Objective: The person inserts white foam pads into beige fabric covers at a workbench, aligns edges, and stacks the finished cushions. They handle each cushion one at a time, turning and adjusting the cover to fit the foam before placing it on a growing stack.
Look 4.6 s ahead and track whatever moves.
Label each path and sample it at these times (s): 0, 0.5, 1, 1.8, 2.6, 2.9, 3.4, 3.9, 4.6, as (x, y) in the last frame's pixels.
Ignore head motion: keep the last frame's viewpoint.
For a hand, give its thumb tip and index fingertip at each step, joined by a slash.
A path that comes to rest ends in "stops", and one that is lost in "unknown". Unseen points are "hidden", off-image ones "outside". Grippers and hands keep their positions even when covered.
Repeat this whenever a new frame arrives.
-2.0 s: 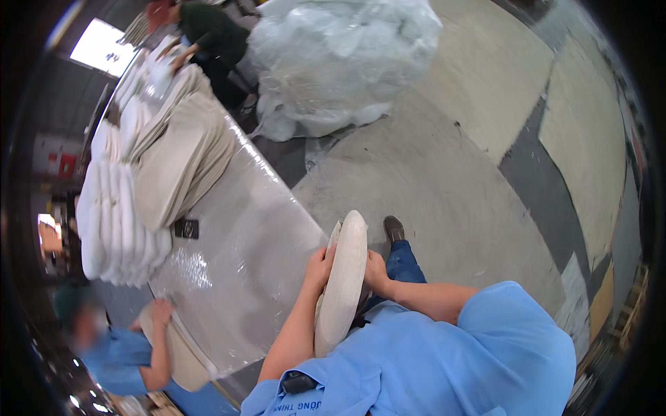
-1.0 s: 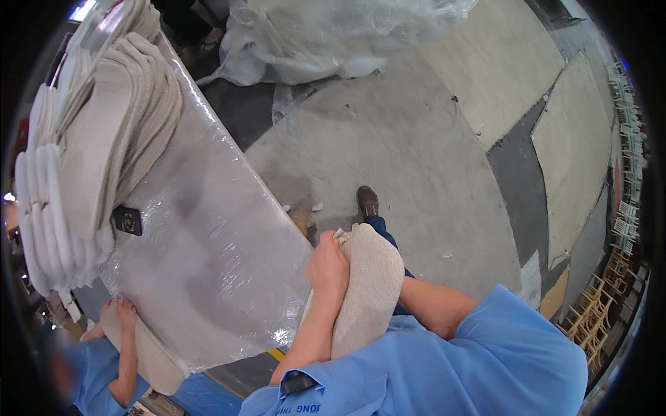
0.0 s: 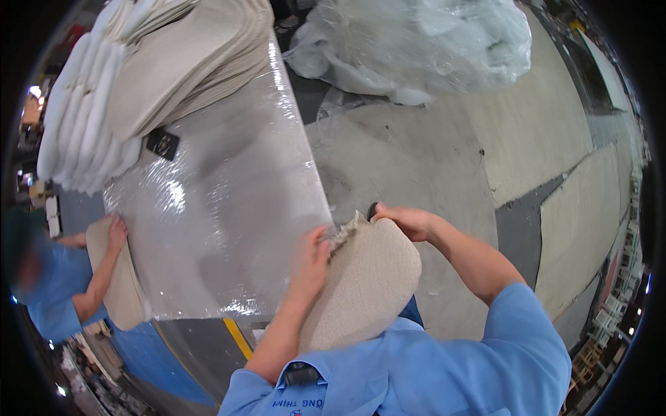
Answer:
beige cushion cover with white foam pad: (359, 283) (306, 269) (250, 271) (308, 229) (293, 241) (305, 230) (313, 219) (320, 225) (330, 209)
small tuft of white batting: hidden hidden hidden hidden hidden (291, 99) hidden hidden (343, 125)
left hand: (327, 243)/(322, 228) (210, 275)/(221, 262) (172, 176)/(190, 167) (295, 176)/(268, 147) (296, 184)/(259, 149) (311, 191)/(278, 149) (262, 171)/(282, 165) (321, 181)/(307, 147) (342, 181)/(328, 148)
right hand: (372, 211)/(366, 223) (418, 268)/(400, 197) (313, 334)/(297, 307) (239, 129)/(239, 118) (256, 172)/(260, 151) (297, 82)/(302, 79) (287, 136)/(286, 124) (287, 141)/(299, 136) (353, 103)/(343, 112)

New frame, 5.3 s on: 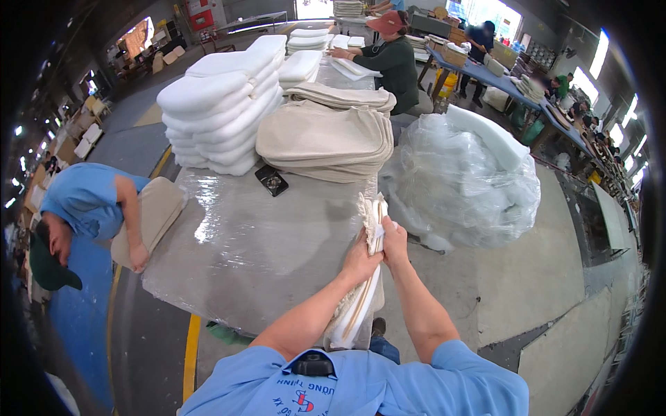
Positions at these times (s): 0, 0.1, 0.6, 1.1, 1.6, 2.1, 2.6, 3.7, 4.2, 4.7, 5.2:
beige cushion cover with white foam pad: (361, 279) (351, 279) (345, 274) (360, 292) (360, 287) (356, 286) (364, 281) (364, 280) (371, 240) (368, 246) (359, 256)
small tuft of white batting: (379, 231) (370, 231) (367, 218) (368, 225) (303, 249) hidden hidden hidden hidden hidden hidden
left hand: (382, 251)/(373, 224) (370, 251)/(363, 225) (359, 247)/(353, 229) (371, 248)/(352, 216) (291, 251)/(291, 243) (207, 320)/(203, 318) (228, 332)/(222, 330) (356, 210)/(356, 218) (360, 220)/(364, 219) (356, 208)/(358, 211) (345, 233)/(359, 238)
right hand: (384, 214)/(376, 219) (379, 216)/(373, 220) (358, 216)/(364, 219) (393, 204)/(365, 200) (367, 237)/(372, 206) (362, 237)/(363, 215) (355, 254)/(354, 245) (369, 204)/(363, 205) (378, 212)/(373, 215) (366, 209)/(363, 204) (358, 221)/(358, 219)

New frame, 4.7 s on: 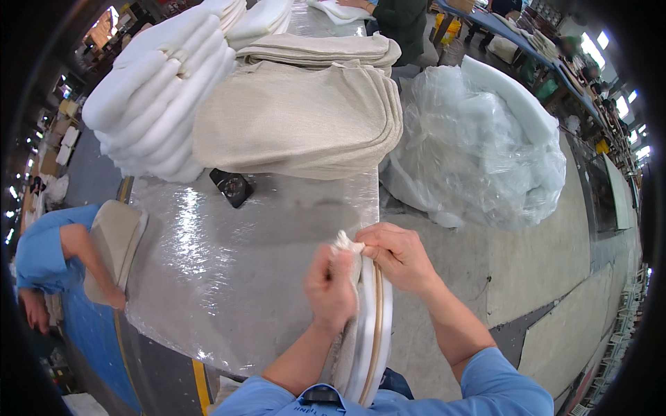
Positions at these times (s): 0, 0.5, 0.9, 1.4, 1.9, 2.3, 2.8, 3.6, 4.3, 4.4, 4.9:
beige cushion cover with white foam pad: (366, 317) (355, 314) (336, 298) (343, 320) (331, 305) (339, 305) (333, 293) (325, 289) (333, 290) (330, 296) (333, 291)
left hand: (347, 255)/(350, 254) (336, 254)/(356, 258) (318, 219)/(335, 249) (333, 234)/(353, 259) (290, 243)/(309, 225) (323, 257)/(315, 237) (312, 249)/(315, 240) (318, 178)/(329, 167) (285, 204)/(290, 176) (271, 229)/(281, 198) (317, 244)/(303, 222)
right hand: (362, 253)/(358, 243) (349, 299)/(349, 295) (336, 306)/(338, 299) (337, 304)/(340, 295) (365, 221)/(343, 208) (333, 235)/(332, 228) (336, 236)/(335, 243) (348, 186)/(322, 165) (325, 231)/(326, 192) (328, 239)/(325, 202) (321, 228)/(320, 222)

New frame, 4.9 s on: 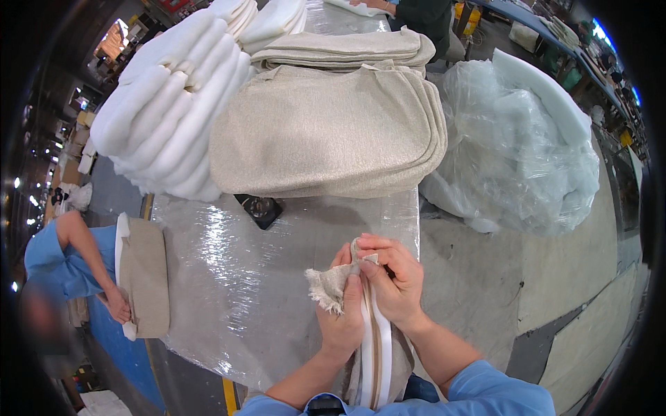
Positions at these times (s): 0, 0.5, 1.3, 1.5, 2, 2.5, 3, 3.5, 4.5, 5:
beige cushion cover with white foam pad: (373, 331) (380, 326) (383, 319) (386, 323) (391, 334) (386, 336) (391, 327) (397, 327) (397, 332) (354, 340)
left hand: (357, 279)/(340, 252) (365, 284)/(362, 261) (383, 225)/(390, 220) (386, 227)/(393, 220) (402, 238)/(406, 241) (398, 228)/(397, 246) (351, 240)/(384, 240) (371, 290)/(373, 283) (400, 244)/(404, 274) (331, 236)/(341, 243)
right hand: (362, 263)/(360, 257) (376, 272)/(375, 268) (410, 219)/(390, 179) (407, 230)/(388, 187) (402, 266)/(408, 212) (393, 283)/(397, 260) (399, 284)/(405, 280) (395, 290)/(408, 292) (397, 319)/(408, 321) (392, 327)/(393, 297)

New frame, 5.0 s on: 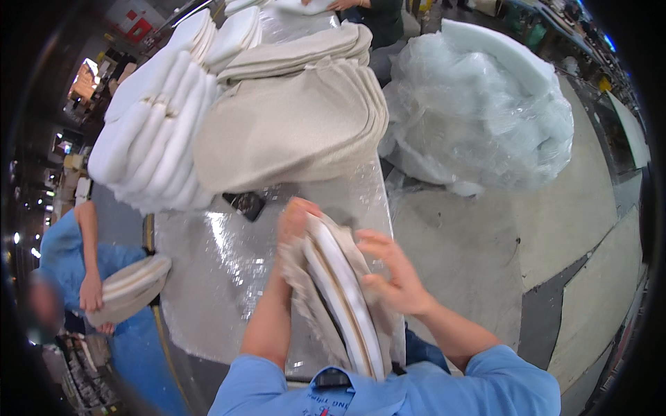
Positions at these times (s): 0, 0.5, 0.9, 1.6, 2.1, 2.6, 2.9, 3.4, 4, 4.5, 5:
beige cushion cover with white foam pad: (338, 296) (342, 298) (370, 314) (364, 315) (364, 306) (350, 298) (350, 285) (345, 296) (367, 297) (367, 292) (372, 296)
left hand: (303, 207)/(314, 213) (238, 330)/(236, 314) (337, 375)/(320, 349) (358, 249)/(358, 220) (389, 238)/(403, 235) (341, 276)/(353, 278) (333, 266)/(348, 272) (337, 214)/(349, 212) (372, 212)/(384, 198) (375, 205)/(383, 201) (370, 217)/(383, 198)
right hand: (365, 277)/(359, 248) (432, 246)/(413, 237) (403, 220)/(387, 213) (377, 306)/(371, 292) (396, 231)/(383, 220) (378, 224)/(339, 227) (376, 194)/(346, 221) (342, 233)/(353, 191) (394, 220)/(387, 218) (399, 208)/(392, 221) (387, 218)/(399, 213)

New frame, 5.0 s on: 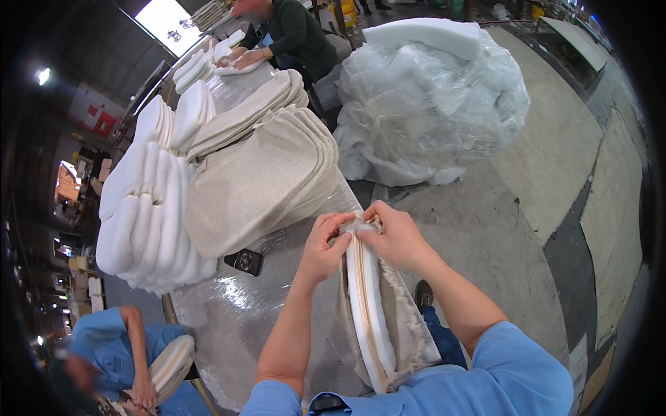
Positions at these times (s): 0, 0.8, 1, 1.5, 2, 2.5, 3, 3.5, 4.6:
beige cushion cover with white foam pad: (375, 307) (375, 303) (375, 296) (366, 278) (363, 274) (357, 277) (358, 283) (349, 287) (372, 299)
left hand: (347, 238)/(352, 217) (353, 224)/(355, 225) (349, 228)/(352, 232) (335, 242)/(339, 247) (295, 211)/(314, 217) (329, 182)/(346, 176) (315, 228)/(332, 210) (332, 240)/(339, 228) (323, 282)/(326, 281)
right hand: (360, 234)/(371, 225) (358, 229)/(359, 238) (354, 234)/(357, 237) (384, 201)/(354, 207) (368, 187)/(335, 199) (356, 184)/(348, 162) (367, 215)/(355, 195) (338, 232)/(334, 239) (384, 237)/(385, 239)

